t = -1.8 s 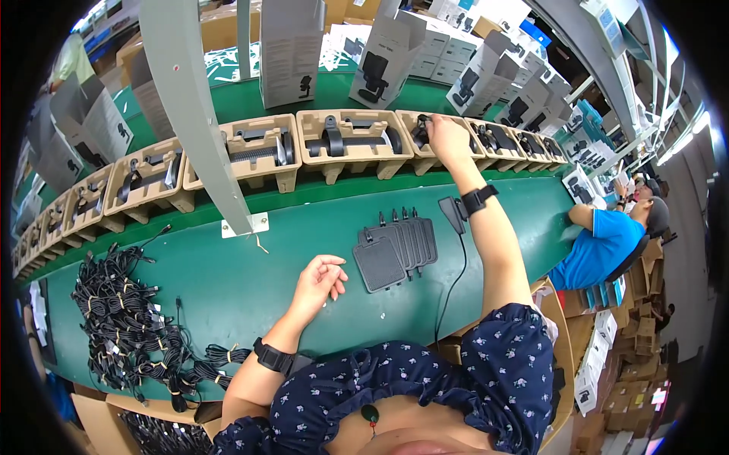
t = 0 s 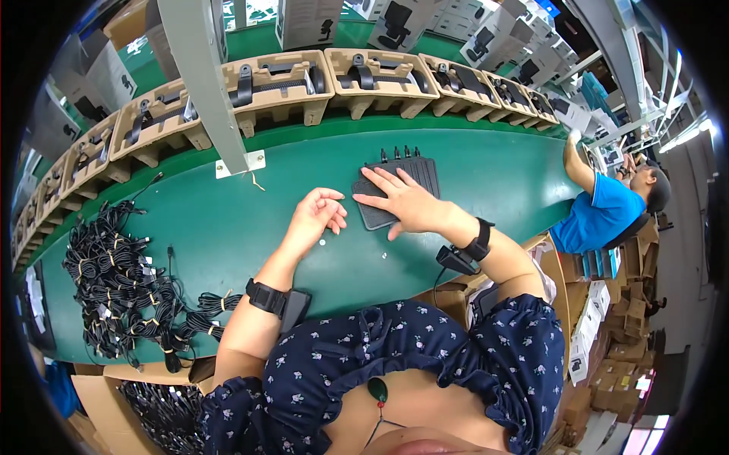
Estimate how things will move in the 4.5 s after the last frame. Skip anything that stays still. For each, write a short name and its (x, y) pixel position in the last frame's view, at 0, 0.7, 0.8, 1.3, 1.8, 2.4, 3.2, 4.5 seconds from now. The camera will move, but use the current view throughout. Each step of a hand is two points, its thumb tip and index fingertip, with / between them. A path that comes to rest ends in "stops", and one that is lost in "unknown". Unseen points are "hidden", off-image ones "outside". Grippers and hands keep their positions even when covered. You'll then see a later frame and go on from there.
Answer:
black rectangular pad: (375, 205) (432, 71) (430, 65) (409, 73) (424, 75) stops
coiled black USB cable: hidden hidden hidden hidden hidden hidden (211, 231) (304, 131)
coiled black USB cable: hidden hidden hidden hidden hidden hidden (249, 256) (269, 221)
coiled black USB cable: hidden hidden hidden hidden hidden hidden (264, 227) (275, 183)
coiled black USB cable: (170, 350) (170, 350) (170, 350) (170, 350) (170, 350) (185, 345) (180, 322) (180, 322)
right hand: (395, 233)/(362, 198) (454, 61)/(446, 52) (451, 52)/(443, 43) (417, 59)/(416, 49) (304, 101)/(289, 89) (214, 334)/(191, 346) (254, 221)/(224, 223) (317, 128)/(313, 128)

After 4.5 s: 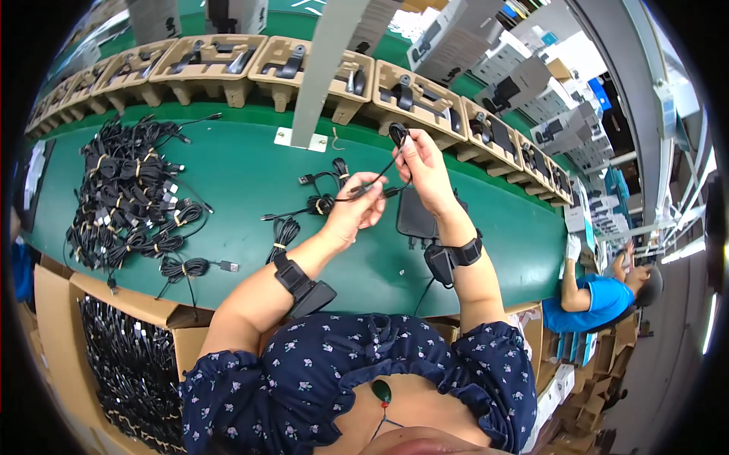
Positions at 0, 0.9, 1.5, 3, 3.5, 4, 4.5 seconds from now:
black rectangular pad: (415, 214) (415, 214) (415, 214) (415, 214) (415, 214) (407, 206) (379, 208)
coiled black USB cable: (399, 139) (399, 185) (394, 217) (490, 123) (494, 128) (498, 135) (498, 135)
left hand: (382, 186)/(384, 181) (391, 210)/(390, 183) (387, 215)/(388, 228) (360, 190)/(360, 205) (367, 196)/(361, 209) stops
right hand: (403, 142)/(397, 140) (394, 196)/(402, 174) (392, 229)/(385, 199) (488, 125)/(489, 123) (484, 136)/(489, 126) (404, 246)/(403, 205) (383, 230)/(401, 196)

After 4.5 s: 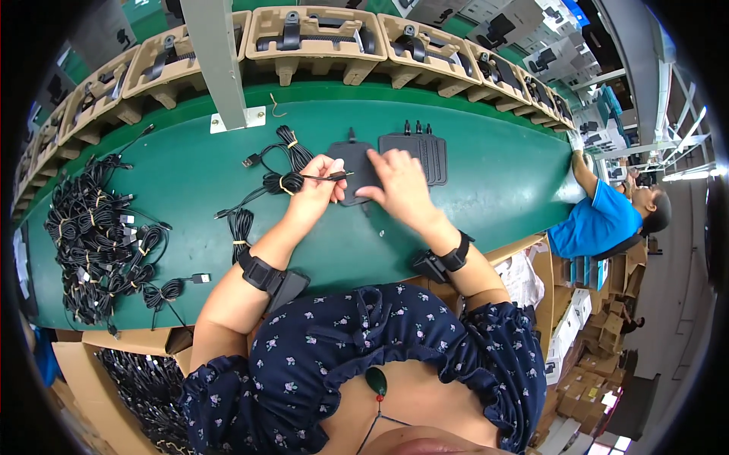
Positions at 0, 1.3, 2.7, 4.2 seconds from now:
black rectangular pad: (401, 152) (455, 49) (480, 53) (480, 53)
coiled black USB cable: (284, 183) (287, 190) (375, 94) (469, 34)
left hand: (340, 160)/(339, 174) (344, 169)/(347, 180) (321, 143)/(338, 146) (319, 157)/(318, 147)
right hand: (365, 192)/(378, 149) (459, 57)/(475, 47) (375, 91)/(377, 84) (466, 39)/(480, 28)

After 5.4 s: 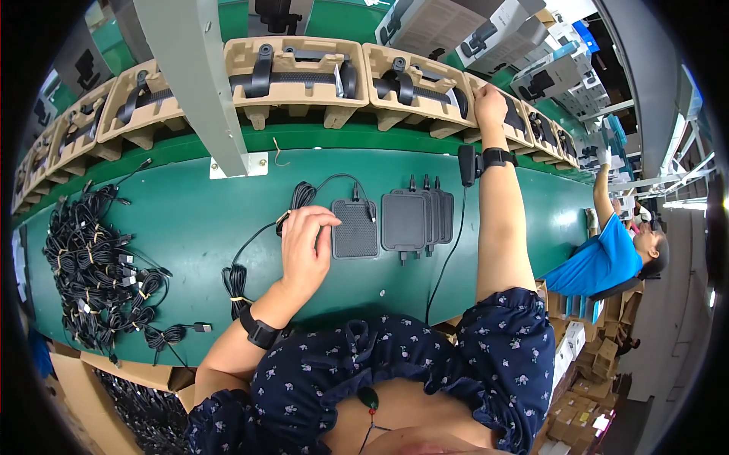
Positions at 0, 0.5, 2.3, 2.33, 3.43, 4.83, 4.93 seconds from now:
black rectangular pad: (354, 229) (354, 229) (465, 80) (462, 79) (461, 92) stops
coiled black USB cable: (296, 205) (298, 191) (312, 216) (310, 216) (314, 232) (381, 128) (422, 92)
left hand: (329, 228)/(336, 223) (312, 213)/(315, 194) (317, 225)/(314, 205) (315, 225)/(313, 205) (329, 227)/(313, 194) (302, 225)/(306, 212) (300, 227)/(305, 215)
right hand: (476, 90)/(483, 94) (430, 142)/(435, 126) (479, 64)/(475, 61) (477, 62)/(473, 58) (338, 223)/(343, 207) (399, 140)/(402, 119) (432, 104)/(439, 88)

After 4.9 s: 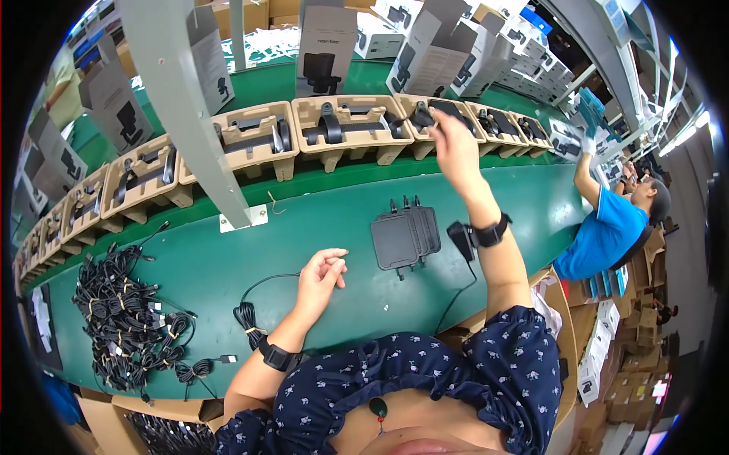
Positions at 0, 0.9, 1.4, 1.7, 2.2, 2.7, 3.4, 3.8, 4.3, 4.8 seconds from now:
black rectangular pad: (394, 241) (394, 241) (394, 241) (394, 241) (359, 246) (355, 229) (392, 109) (366, 120) stops
coiled black USB cable: (423, 118) (409, 106) (417, 105) (419, 114) (419, 114) (419, 114) hidden hidden hidden hidden
coiled black USB cable: (249, 324) (249, 324) (249, 324) (249, 324) (249, 324) (232, 325) (260, 280) (266, 278) (262, 226) (272, 264)
left hand: (342, 264)/(344, 253) (333, 273)/(335, 264) (329, 268)/(332, 260) (328, 264)/(331, 257) (327, 267)/(329, 258) (244, 317)/(221, 301) (264, 297)/(253, 278) (269, 288)/(263, 275) (266, 282)/(221, 246) (294, 280)/(301, 286)
right hand: (432, 130)/(434, 114) (414, 108)/(418, 103) (421, 116)/(422, 107) (393, 169)/(397, 136) (365, 264)/(379, 213) (371, 217)/(382, 208) (403, 106)/(415, 99) (314, 196)/(308, 177) (271, 231)/(266, 227) (278, 268)/(277, 257)

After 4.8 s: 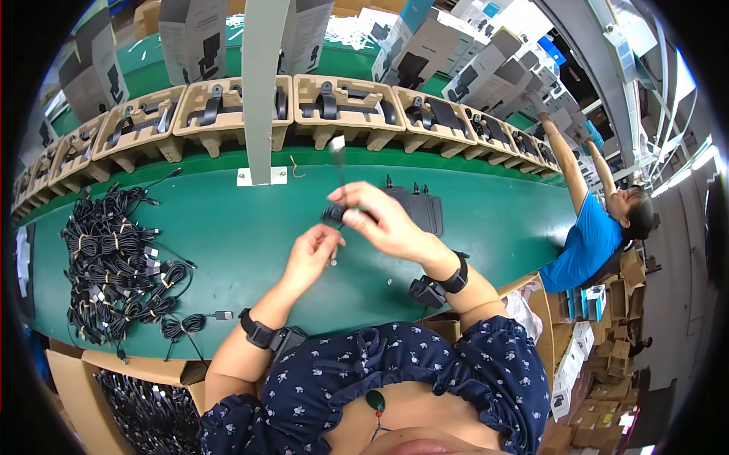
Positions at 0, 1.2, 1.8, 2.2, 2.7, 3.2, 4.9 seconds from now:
black rectangular pad: (395, 200) (395, 200) (395, 200) (395, 200) (395, 200) (395, 200) (346, 206)
coiled black USB cable: (337, 214) (417, 98) (416, 102) (427, 110) hidden hidden (430, 108)
left hand: (342, 238)/(345, 246) (320, 246)/(320, 241) (317, 248)/(316, 242) (315, 248)/(316, 242) (309, 248)/(310, 241) (302, 246)/(303, 240) unknown
right hand: (350, 216)/(347, 206) (420, 93)/(433, 94) (419, 105)/(425, 104) (423, 122)/(420, 116) (413, 102)/(417, 100) (428, 101)/(428, 100) (357, 247)/(340, 202)

